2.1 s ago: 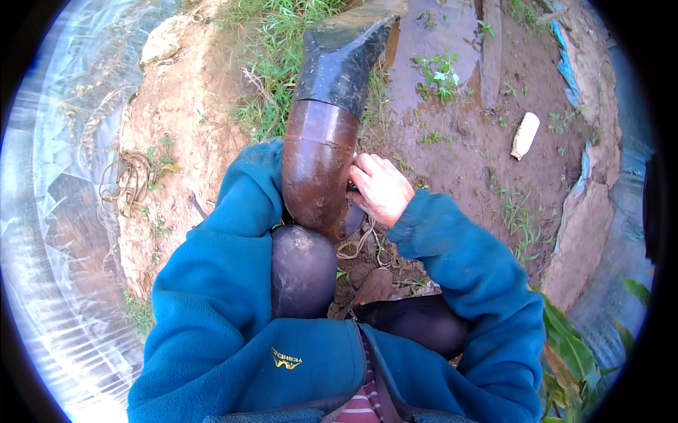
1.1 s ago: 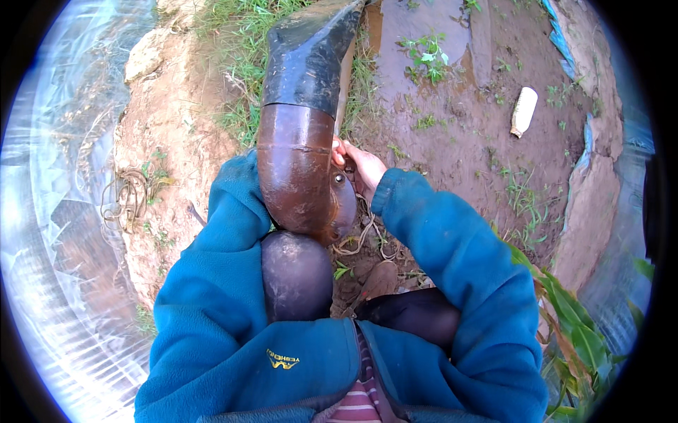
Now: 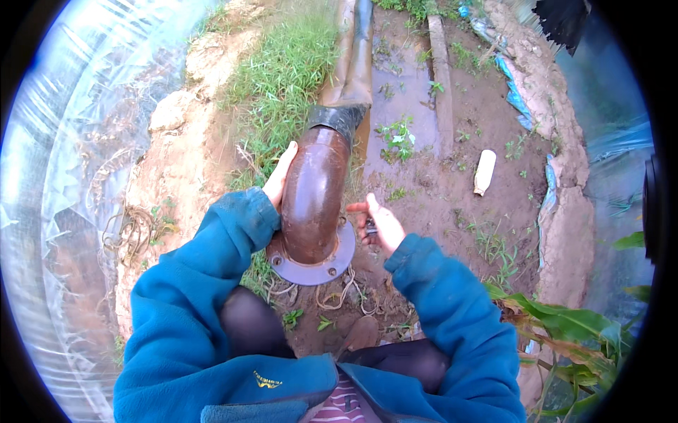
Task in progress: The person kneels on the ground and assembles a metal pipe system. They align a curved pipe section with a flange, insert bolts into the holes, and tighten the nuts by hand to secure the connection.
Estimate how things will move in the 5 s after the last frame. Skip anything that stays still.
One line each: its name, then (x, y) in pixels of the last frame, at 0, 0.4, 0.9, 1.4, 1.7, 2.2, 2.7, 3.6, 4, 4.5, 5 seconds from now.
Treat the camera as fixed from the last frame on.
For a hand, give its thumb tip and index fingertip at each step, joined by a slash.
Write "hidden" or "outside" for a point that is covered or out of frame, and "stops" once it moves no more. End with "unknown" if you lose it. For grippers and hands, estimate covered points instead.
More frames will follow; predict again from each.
rusty flanged elbow pipe: (314, 206) (377, 259) (361, 277) (364, 287) (346, 289) (346, 289) (346, 289) (359, 274) (357, 273) (351, 269) (356, 266)
flat hose with black-wrapped end: (339, 114) (366, 166) (359, 194) (351, 184) (331, 179) (331, 179) (331, 179) (358, 198) (361, 192) (354, 191) (355, 190)
steel bolt: (371, 226) hidden hidden hidden (356, 300) (223, 268) (209, 265) hidden hidden hidden hidden
left hand: (293, 143)/(327, 157) (364, 218)/(384, 226) (348, 258)/(354, 255) (359, 287)/(353, 281) (348, 286)/(360, 304) (224, 263)/(222, 264) (201, 258)/(201, 262) (356, 289)/(348, 269) (361, 297)/(345, 276) (347, 279)/(334, 261) (346, 263)/(344, 253)
right hand: (368, 196)/(351, 210) (395, 245)/(381, 247) (376, 282)/(369, 274) (406, 273)/(404, 272) (356, 300)/(356, 296) (335, 296)/(334, 289) (386, 254)/(394, 258) (374, 258)/(360, 263) (372, 272)/(368, 273) (363, 254)/(354, 260) (364, 240)/(351, 249)

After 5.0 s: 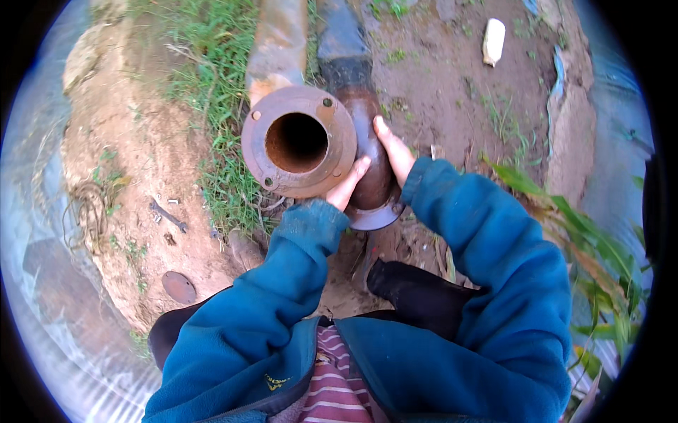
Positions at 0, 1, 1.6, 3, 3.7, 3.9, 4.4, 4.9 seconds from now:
rusty flanged elbow pipe: (371, 157) (376, 224) (467, 259) (119, 131) stops
flat hose with black-wrapped end: (344, 53) (351, 37) stops
round rusty cover plate: (179, 287) (179, 287) (179, 287) (179, 287) (179, 287) (179, 287) (175, 286) (113, 226)
left hand: (365, 158)/(352, 140) (389, 258)/(362, 239) (448, 321)/(451, 214) (155, 287)/(156, 247) (209, 312)/(219, 309) (198, 297)/(198, 297) (180, 294)/(183, 295) (116, 237)/(107, 234)
right hand: (380, 119)/(355, 131) (405, 227)/(383, 225) (499, 307)/(477, 250) (156, 229)/(169, 210) (305, 302)/(298, 294) (286, 277)/(275, 267) (309, 270)/(308, 250) (141, 179)/(168, 169)

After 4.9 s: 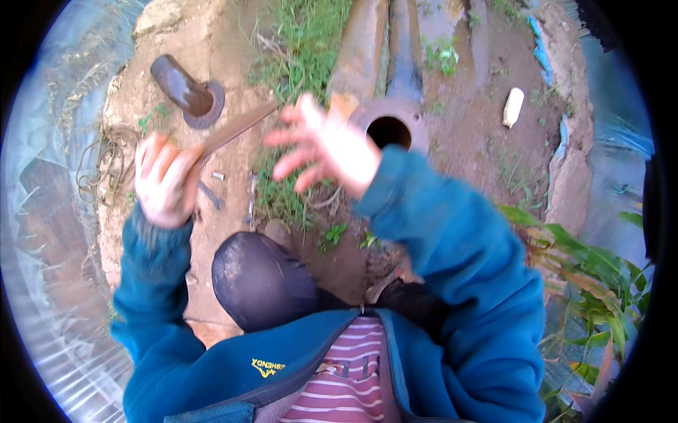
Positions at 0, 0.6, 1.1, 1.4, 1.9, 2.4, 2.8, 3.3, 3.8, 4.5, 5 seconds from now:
round rusty cover plate: (231, 130) (384, 148) (343, 170) (342, 162) (384, 153) (385, 142) stops
left hand: (196, 160)/(197, 146) (355, 108)/(357, 113) (282, 174)/(297, 174) (279, 172)/(295, 183) (350, 135)/(350, 123) (369, 106)/(370, 100) (375, 105)/(378, 98) (378, 99)/(384, 93) (380, 100)/(387, 93) (382, 96)/(388, 90) (378, 87)/(394, 99)
right hand: (304, 98)/(283, 119) (435, 149)/(421, 137) (414, 213)/(401, 196) (410, 193)/(409, 177) (426, 158)/(430, 155) (423, 159)/(429, 161) (424, 161)/(429, 164) (422, 165)/(427, 167) (422, 165)/(427, 169) (417, 168)/(423, 171) (450, 136)/(428, 119)

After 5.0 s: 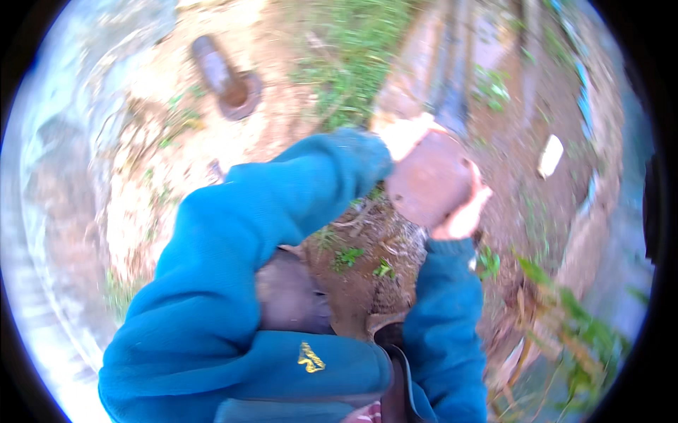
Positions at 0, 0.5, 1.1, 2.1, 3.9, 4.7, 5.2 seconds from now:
steel bolt: hidden (204, 184) (204, 184) (207, 185) (397, 199) stops
steel hex nut: hidden (229, 161) (229, 161) (229, 161) (381, 165) (421, 182) (421, 182)
left hand: (429, 119)/(441, 135) (252, 274)/(271, 242) (212, 200)/(210, 193) (211, 192)/(209, 185) (367, 170)/(380, 152) (395, 181)/(396, 195) (399, 187)/(399, 196)
right hand: (490, 186)/(470, 162) (305, 251)/(279, 236) (353, 288)/(345, 278) (346, 296)/(335, 281) (387, 198)/(391, 191) (413, 209)/(395, 193) (427, 208)/(436, 189)

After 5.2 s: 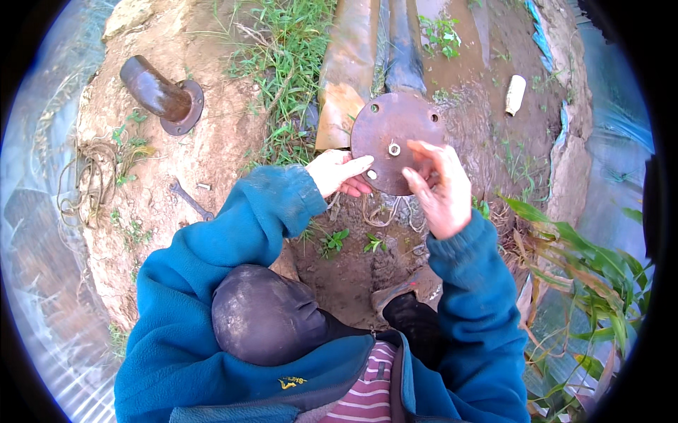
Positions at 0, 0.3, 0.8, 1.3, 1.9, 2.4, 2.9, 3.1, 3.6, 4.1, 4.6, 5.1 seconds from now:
steel hex nut: (394, 149) (402, 150) (444, 142) (395, 176) (380, 174) (377, 176) (396, 170) (397, 171) (381, 174) (382, 175) (379, 176) hidden
right hand: (407, 176)/(413, 153) (407, 158)/(410, 142) (451, 147)/(441, 129) (390, 185)/(398, 164) (371, 183)/(387, 173) (378, 184)/(379, 164) (394, 179)/(398, 163) (395, 183)/(397, 165) (383, 186)/(387, 166) (373, 189)/(383, 164) (378, 184)/(385, 167) (383, 178)/(384, 165)

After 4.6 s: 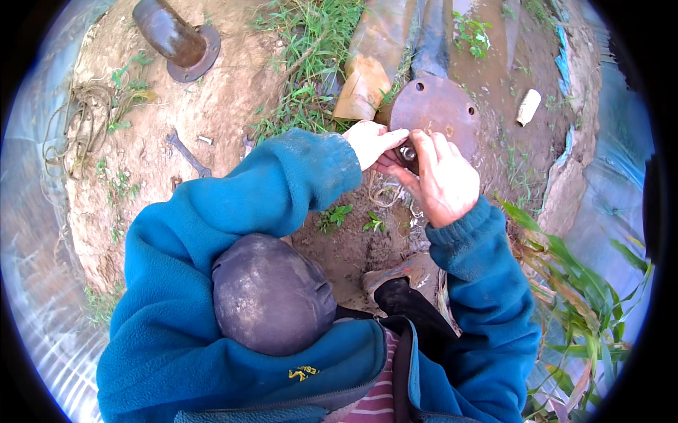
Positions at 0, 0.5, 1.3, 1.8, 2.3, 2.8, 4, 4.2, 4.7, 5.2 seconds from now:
steel bolt: (406, 152) hidden hidden (407, 143) (387, 136) hidden hidden (409, 139) stops
steel hex nut: (408, 154) hidden hidden (411, 148) (397, 145) hidden hidden (408, 144) (412, 142) (399, 159)
left hand: (406, 131)/(403, 150) (407, 124)/(405, 149) (412, 122)/(409, 161) (403, 113)/(402, 137) (389, 111)/(388, 135) (399, 146)/(393, 130) (421, 157)/(404, 133) stops
right hand: (407, 163)/(418, 147) (413, 158)/(417, 145) (413, 162)/(424, 148) (418, 161)/(422, 141) (405, 148)/(402, 132) (411, 146)/(402, 134) (413, 142)/(412, 131) (417, 149)/(419, 136) (414, 149)/(422, 131) (396, 163)/(410, 139)

